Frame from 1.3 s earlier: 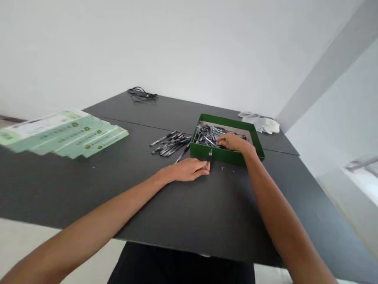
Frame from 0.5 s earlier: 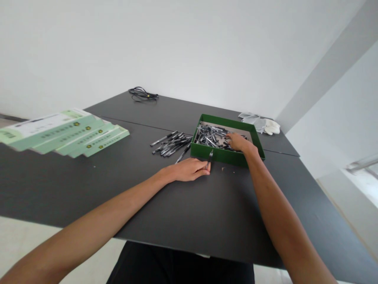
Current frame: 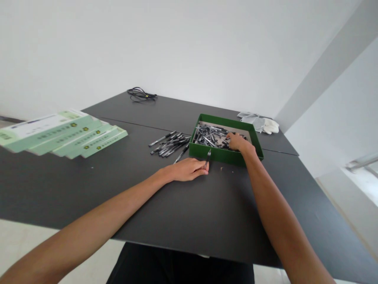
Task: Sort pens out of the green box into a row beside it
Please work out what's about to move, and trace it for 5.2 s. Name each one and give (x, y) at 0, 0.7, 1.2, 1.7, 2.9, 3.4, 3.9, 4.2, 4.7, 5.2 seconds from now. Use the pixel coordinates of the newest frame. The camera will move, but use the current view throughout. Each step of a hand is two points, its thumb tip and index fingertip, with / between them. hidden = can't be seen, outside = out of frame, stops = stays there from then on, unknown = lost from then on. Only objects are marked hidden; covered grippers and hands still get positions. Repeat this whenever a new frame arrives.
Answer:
right hand: (230, 144)/(227, 137) (229, 144)/(229, 144) (221, 143)/(218, 141) (220, 144)/(219, 141) unknown

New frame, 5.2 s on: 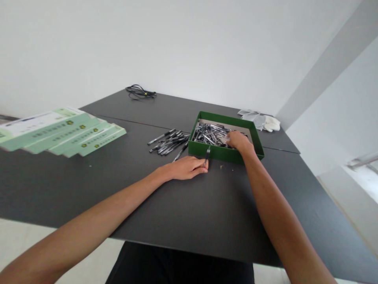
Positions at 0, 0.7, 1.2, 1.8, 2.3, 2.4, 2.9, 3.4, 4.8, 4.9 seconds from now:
left hand: (208, 171)/(205, 173) (208, 172)/(205, 173) (207, 171)/(205, 173) (207, 169)/(205, 170) (205, 164)/(202, 166) stops

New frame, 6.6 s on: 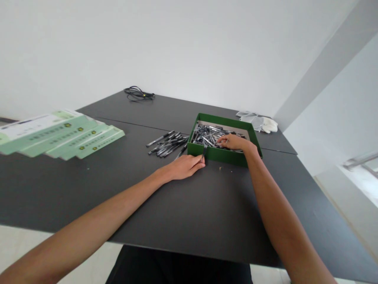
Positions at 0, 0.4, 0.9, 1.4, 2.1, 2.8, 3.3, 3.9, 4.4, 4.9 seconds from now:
right hand: (221, 145)/(218, 144) (223, 147)/(221, 147) (239, 130)/(232, 130) (231, 128)/(229, 128) (230, 149)/(228, 149) (226, 132)/(223, 132) (223, 125)/(220, 125) (212, 133)/(212, 132) (210, 141)/(207, 141) (208, 144)/(206, 145)

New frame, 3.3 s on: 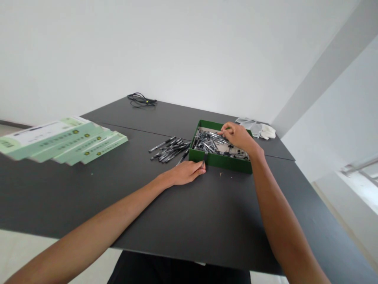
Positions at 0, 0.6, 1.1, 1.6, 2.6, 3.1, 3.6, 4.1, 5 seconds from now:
right hand: (224, 132)/(221, 133) (214, 141)/(214, 139) (212, 149)/(209, 148) (210, 151)/(208, 152) (211, 154)/(208, 153) (207, 150)/(210, 150) (206, 154)/(211, 154) (213, 155)/(207, 153) (213, 155)/(210, 154)

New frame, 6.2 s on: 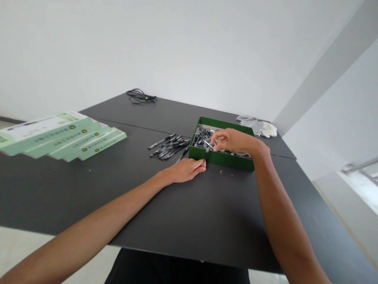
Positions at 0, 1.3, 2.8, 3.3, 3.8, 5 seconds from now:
black and clear pen: (206, 155) (206, 155) (207, 156) (207, 156) (207, 157) (216, 172)
left hand: (205, 169)/(203, 171) (205, 169)/(202, 171) (205, 169)/(203, 171) (205, 169)/(203, 171) (205, 169)/(202, 171) (210, 175)/(209, 176)
right hand: (214, 150)/(214, 148) (223, 134)/(219, 132) (209, 150)/(212, 149) (209, 151)/(212, 149) (210, 151)/(213, 149) (223, 172)/(227, 181)

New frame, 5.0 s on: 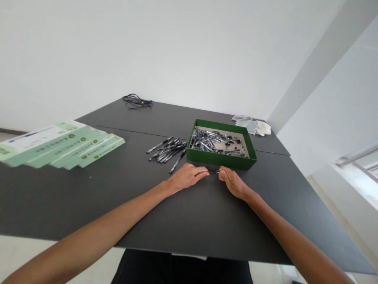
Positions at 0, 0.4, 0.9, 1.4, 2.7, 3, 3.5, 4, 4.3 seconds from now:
black and clear pen: (213, 172) (213, 168) (171, 141) hidden hidden hidden hidden hidden hidden
left hand: (207, 175)/(207, 176) (206, 169)/(205, 171) (169, 144)/(173, 142) (177, 146)/(182, 147) (207, 181)/(211, 189) (206, 182)/(211, 189) (205, 181)/(211, 189) (211, 184)/(213, 189) (210, 179)/(213, 184)
right hand: (219, 172)/(223, 180) (219, 172)/(222, 179) (214, 180)/(218, 183) (217, 179)/(220, 182) unknown

